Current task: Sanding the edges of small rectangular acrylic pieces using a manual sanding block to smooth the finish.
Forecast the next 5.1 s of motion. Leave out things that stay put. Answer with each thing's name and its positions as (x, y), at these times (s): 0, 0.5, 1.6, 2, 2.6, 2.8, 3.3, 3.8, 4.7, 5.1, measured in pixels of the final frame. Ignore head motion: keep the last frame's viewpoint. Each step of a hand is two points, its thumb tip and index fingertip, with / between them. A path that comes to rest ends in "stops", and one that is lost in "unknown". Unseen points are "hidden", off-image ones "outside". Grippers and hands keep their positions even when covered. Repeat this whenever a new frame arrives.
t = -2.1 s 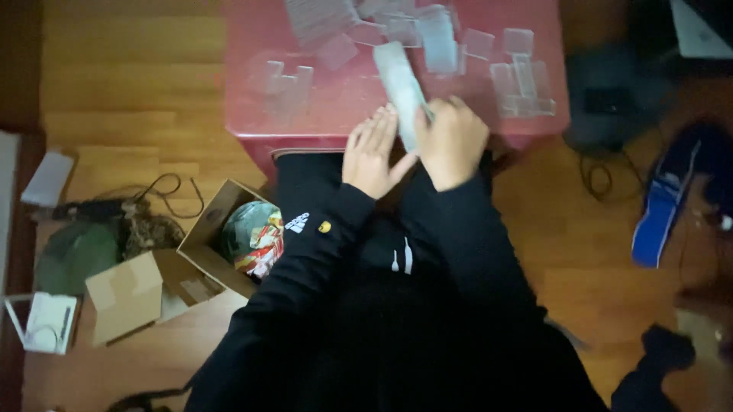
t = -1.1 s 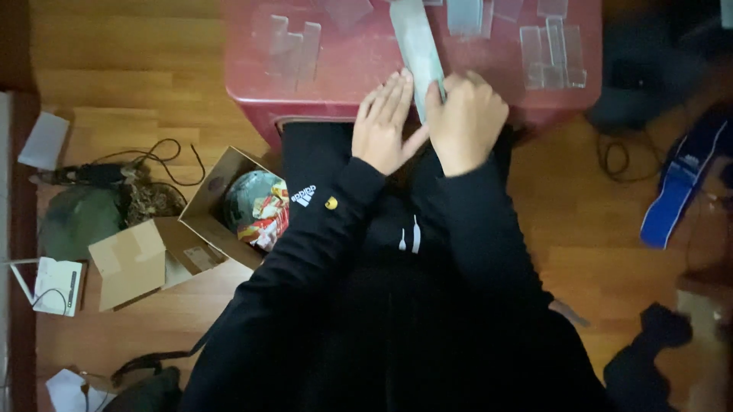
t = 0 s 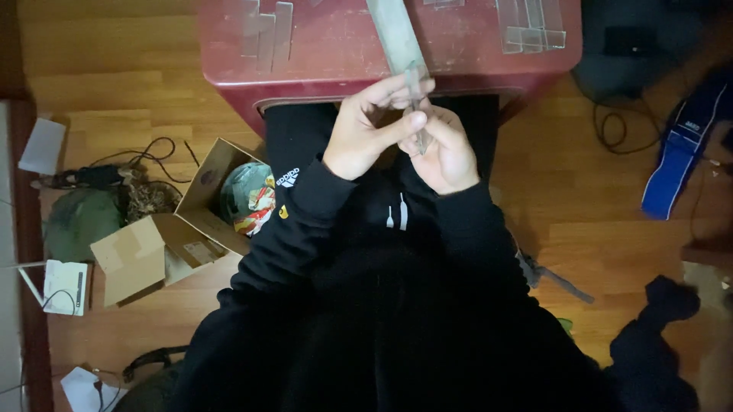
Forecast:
clear rectangular acrylic piece: (417, 108) (407, 114) (397, 106) (395, 105) (388, 100) (393, 97) (415, 72) hidden hidden hidden
left hand: (420, 122)/(422, 77) (413, 101)/(412, 82) (395, 95)/(399, 72) (369, 81)/(391, 74) (366, 85)/(383, 80) (249, 65)/(264, 100) (230, 76)/(281, 31) (285, 178)/(282, 152) (264, 142)/(228, 125) (400, 181)/(412, 151)
right hand: (424, 114)/(414, 119) (418, 107)/(414, 138) (404, 116)/(409, 105) (425, 96)/(405, 104) (402, 125)/(396, 123) (412, 121)/(406, 122) (429, 106)/(426, 105) (443, 101)/(438, 101) (491, 77)/(486, 70) (471, 94)/(462, 91)

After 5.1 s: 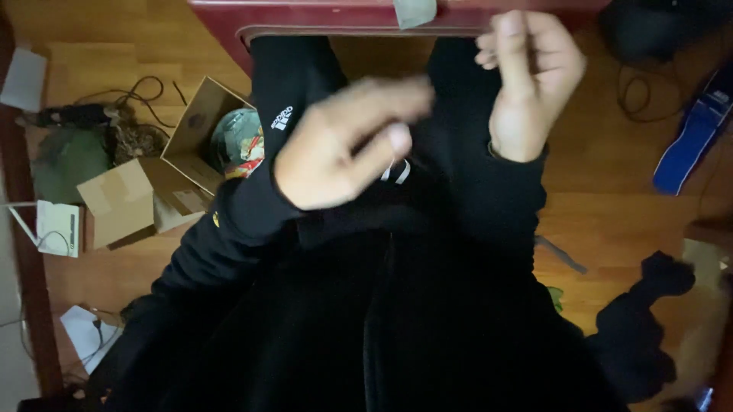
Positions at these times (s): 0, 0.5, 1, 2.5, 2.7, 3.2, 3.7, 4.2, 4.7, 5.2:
clear rectangular acrylic piece: hidden (392, 56) (380, 41) outside outside outside outside outside outside outside
left hand: (405, 138)/(424, 99) (339, 50)/(331, 16) (326, 36)/outside outside outside outside outside outside outside outside
right hand: (511, 24)/(498, 20) (436, 60)/(433, 55) (425, 45)/(420, 43) (403, 66)/(394, 59) (409, 71)/(400, 64) (422, 63)/(414, 59) (425, 65)/(415, 63) (412, 75)/(407, 71) (297, 3)/outside outside

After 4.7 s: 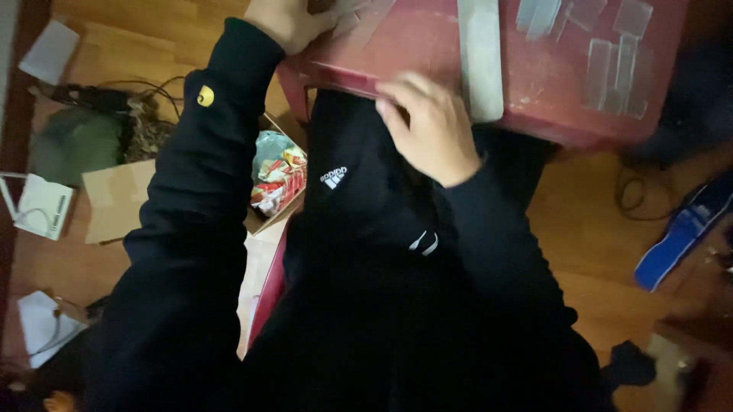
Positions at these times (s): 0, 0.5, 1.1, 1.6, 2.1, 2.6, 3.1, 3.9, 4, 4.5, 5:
clear rectangular acrylic piece: outside outside outside outside outside (333, 1) (333, 7) (334, 0) (334, 5) outside outside
clear narrow acrylic strip: (372, 19) (378, 29) (383, 40) (332, 2) (333, 4) (333, 9) (335, 14) (336, 7) (336, 12) (333, 0) outside
clear narrow acrylic strip: hidden hidden (316, 30) (317, 40) outside outside (333, 4) outside (334, 3) outside outside
clear narrow acrylic strip: outside outside outside outside outside (333, 4) (334, 10) (335, 3) (335, 8) outside outside
left hand: (326, 17)/(321, 3) (325, 60)/(303, 34) (300, 48)/(291, 30) (294, 71)/(288, 38) (307, 25)/outside (331, 15)/outside (334, 18)/outside (322, 40)/outside (325, 37)/outside (323, 18)/outside outside
right hand: (380, 103)/(374, 89) (390, 43)/(371, 11) (409, 48)/(402, 35) (351, 1)/outside outside (357, 26)/outside (351, 26)/outside (359, 14)/outside (361, 19)/outside (358, 2)/outside outside

